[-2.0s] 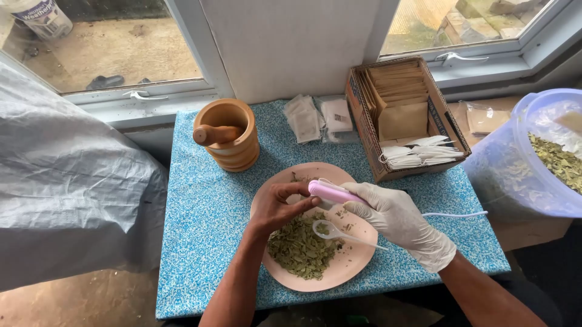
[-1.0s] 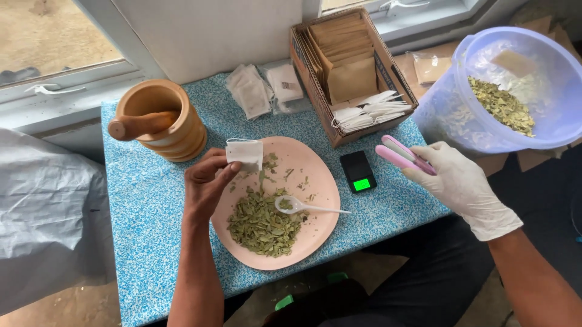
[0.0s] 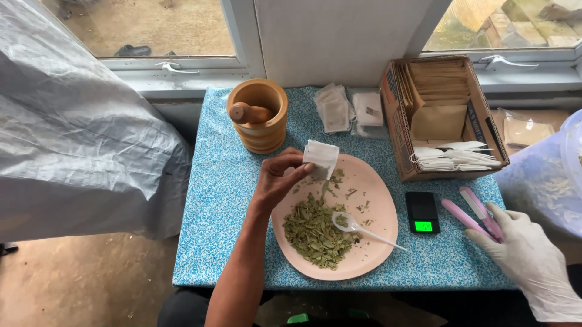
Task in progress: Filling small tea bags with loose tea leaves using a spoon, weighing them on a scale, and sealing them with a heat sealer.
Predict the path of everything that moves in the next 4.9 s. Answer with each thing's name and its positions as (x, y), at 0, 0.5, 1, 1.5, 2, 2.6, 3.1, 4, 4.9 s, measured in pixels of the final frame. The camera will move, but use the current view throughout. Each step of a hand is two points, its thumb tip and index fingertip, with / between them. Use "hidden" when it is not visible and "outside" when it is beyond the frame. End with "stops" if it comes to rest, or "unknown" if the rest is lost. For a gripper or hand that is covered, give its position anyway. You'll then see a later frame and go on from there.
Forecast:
pink heat sealer: (476, 218) (483, 223) (493, 230) stops
white tea bag: (321, 158) (331, 170) (336, 174) (333, 176) (335, 177) (466, 114) (456, 147) hidden hidden
left hand: (311, 169)/(314, 163) (320, 180)/(324, 175) (327, 181)/(329, 177) (326, 179)/(329, 175) (326, 179)/(325, 176) (312, 167)/(314, 164) (312, 165)/(318, 160) (312, 168)/(314, 164) (297, 166)/(303, 159)
right hand: (469, 229)/(487, 204) (428, 200)/(419, 179) (334, 174)/(332, 141) (340, 172)/(333, 167) (343, 172)/(335, 167) (476, 110)/(473, 107) (465, 143)/(463, 139) (438, 142)/(461, 165) (478, 136)/(456, 118)

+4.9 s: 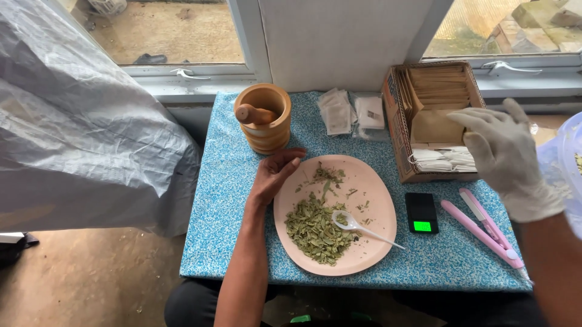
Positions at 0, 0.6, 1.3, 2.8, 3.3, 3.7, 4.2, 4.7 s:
left hand: (299, 161)/(305, 156) (294, 159)/(299, 154) (282, 151)/(293, 150) (257, 160)/(261, 161) stops
right hand: (469, 131)/(451, 116) (383, 174)/(355, 171) (376, 175)/(349, 174) (443, 195)/(443, 175) (425, 241)/(439, 209) (416, 227)/(429, 197) (420, 213)/(423, 195) (342, 138)/(338, 123)

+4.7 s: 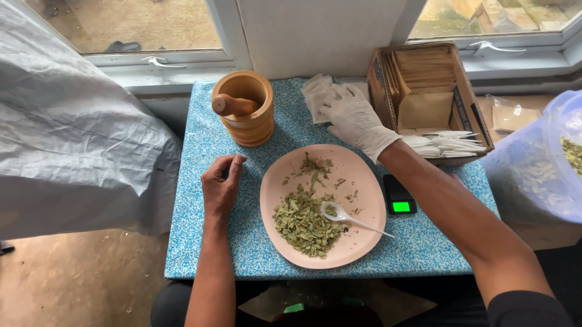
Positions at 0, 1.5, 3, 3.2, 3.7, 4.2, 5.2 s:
white tea bag: hidden (325, 161) (328, 199) (329, 199) (336, 201) (335, 194) (299, 185)
left hand: (239, 155)/(245, 158) (317, 185)/(306, 141) (322, 192)/(326, 189) (323, 192)/(328, 191) (331, 204)/(335, 189) (331, 204)/(335, 183) (304, 198)/(304, 171)
right hand: (329, 127)/(324, 112) (330, 163)/(329, 159) (340, 207)/(332, 192) (336, 206)/(332, 186) (341, 199)/(334, 194) (343, 192)/(333, 192) (363, 206)/(372, 202)

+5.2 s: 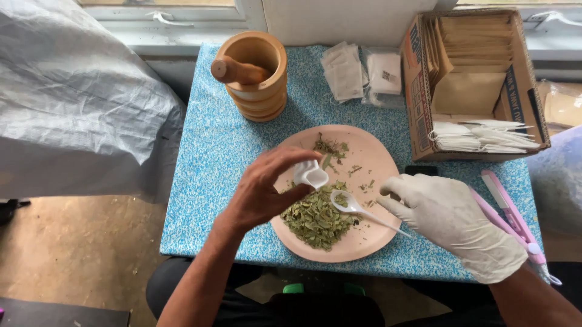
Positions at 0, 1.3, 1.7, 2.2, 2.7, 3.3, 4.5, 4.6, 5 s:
white tea bag: (310, 174) (274, 185) (280, 186) (278, 187) (281, 188) (280, 189) (286, 190) stops
white plastic spoon: (359, 210) (375, 218) (343, 200) (367, 214) (375, 222) (392, 201) (359, 222) (350, 218) (353, 208)
left hand: (315, 188)/(317, 158) (279, 196)/(282, 171) (284, 197)/(288, 172) (281, 198)/(287, 172) (285, 200)/(291, 173) (284, 199)/(291, 173) (294, 203)/(296, 176) (295, 204)/(296, 177) (298, 206)/(300, 177)
right hand: (381, 201)/(391, 197) (402, 218)/(399, 209) (380, 183)/(376, 195) (398, 216)/(392, 206) (403, 224)/(393, 214) (418, 203)/(415, 192) (385, 221)/(382, 218) (367, 219)/(365, 210) (372, 206)/(364, 202)

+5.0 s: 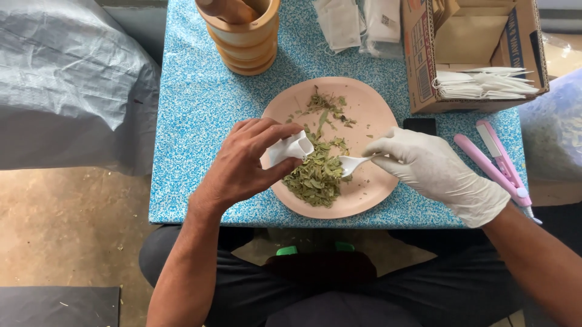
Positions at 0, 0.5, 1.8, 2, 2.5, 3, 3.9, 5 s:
white tea bag: (290, 148) (298, 154) (304, 158) (309, 158) (314, 149) (310, 140) (278, 114) (290, 123)
white plastic spoon: (356, 163) (367, 149) (349, 148) (344, 146) (334, 140) (327, 136) (381, 179) (360, 169)
left hand: (300, 162)/(301, 131) (307, 167)/(311, 135) (314, 172)/(321, 131) (318, 174)/(323, 129) (320, 163)/(321, 116) (318, 154)/(318, 112) (287, 132)/(272, 83) (294, 139)/(291, 92)
right hand: (373, 161)/(364, 157) (386, 150)/(377, 142) (370, 145)/(361, 137) (364, 138)/(355, 134) (383, 122)/(374, 141) (377, 108)/(380, 141) (401, 176)/(396, 170) (383, 169)/(372, 163)

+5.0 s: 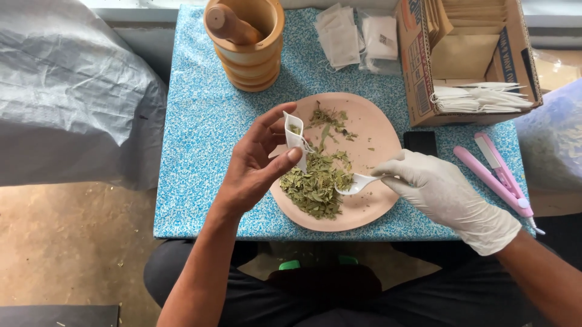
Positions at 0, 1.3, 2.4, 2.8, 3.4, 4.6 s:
white tea bag: (295, 138) (294, 144) (323, 173) (323, 174) (323, 171) (316, 167)
white plastic spoon: (362, 182) (357, 186) (347, 192) stops
left hand: (299, 153)/(295, 109) (280, 134)/(286, 128) (313, 155)/(323, 149) (316, 155)/(332, 140) (335, 179)/(344, 138) (328, 172)/(347, 133)
right hand: (385, 181)/(374, 175) (372, 190)/(374, 181) (338, 176)/(329, 161) (337, 169)/(334, 160) (354, 164)/(344, 158) (338, 170)/(318, 148)

